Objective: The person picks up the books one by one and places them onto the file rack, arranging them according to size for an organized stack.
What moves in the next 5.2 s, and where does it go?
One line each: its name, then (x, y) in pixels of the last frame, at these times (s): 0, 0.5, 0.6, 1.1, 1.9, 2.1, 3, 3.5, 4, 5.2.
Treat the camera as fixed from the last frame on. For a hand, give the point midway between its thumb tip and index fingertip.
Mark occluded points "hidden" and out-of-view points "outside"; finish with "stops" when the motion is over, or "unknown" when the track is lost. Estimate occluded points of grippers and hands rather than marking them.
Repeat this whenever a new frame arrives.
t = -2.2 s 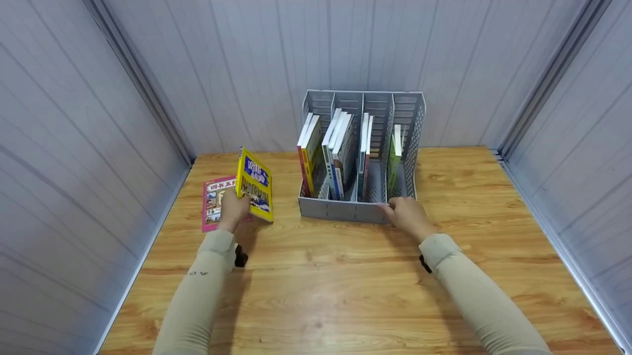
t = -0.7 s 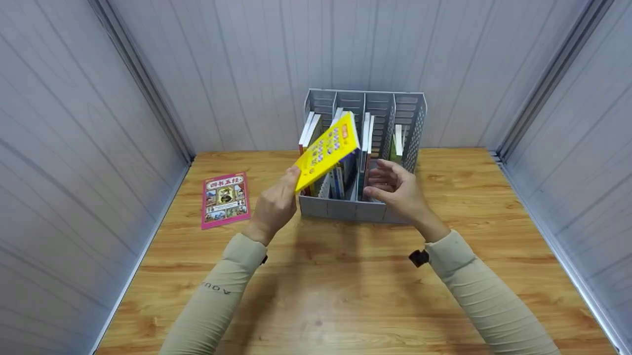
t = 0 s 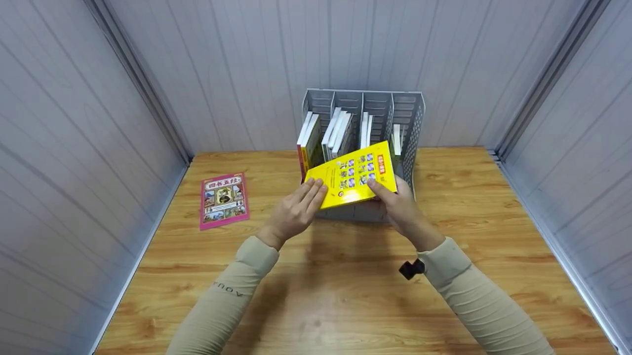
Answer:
yellow book: (352, 176) (358, 167) (364, 163) (411, 139) (432, 145) (424, 149) (402, 161) (399, 160) stops
right hand: (364, 172) (377, 166) (384, 164) (425, 150) (429, 156) (423, 160) (398, 168) (392, 165) (392, 162) (394, 172)

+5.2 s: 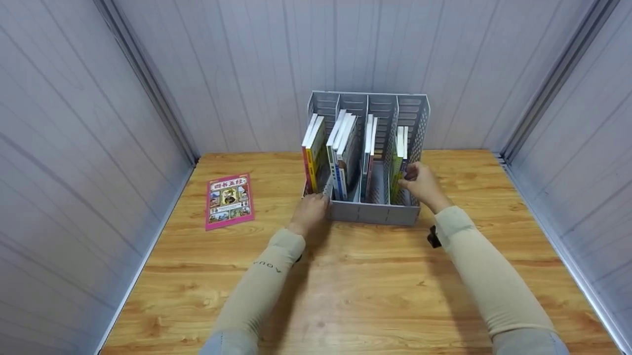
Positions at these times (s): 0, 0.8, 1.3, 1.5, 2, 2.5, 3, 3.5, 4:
pink book: (230, 201) (230, 201) (230, 201) (230, 201) (231, 198) (232, 200) (234, 202) (243, 194) (257, 183)
left hand: (324, 200) (278, 188) (226, 204) (218, 210) (219, 217) (222, 220) (227, 218) (232, 204) (242, 190)
right hand: (399, 175) (384, 197) (376, 202) (376, 204) stops

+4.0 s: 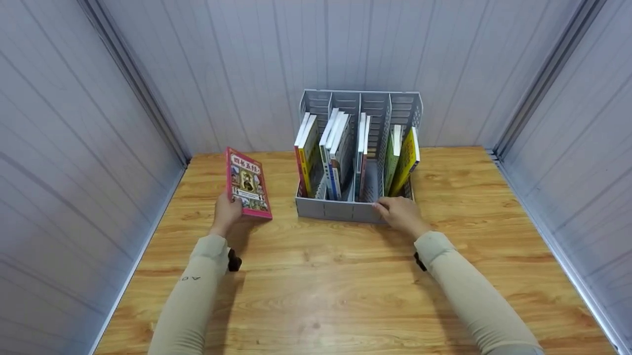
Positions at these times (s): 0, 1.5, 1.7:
pink book: (249, 184) (332, 160) hidden
left hand: (235, 192) (300, 179) unknown
right hand: (373, 206) (349, 182) unknown

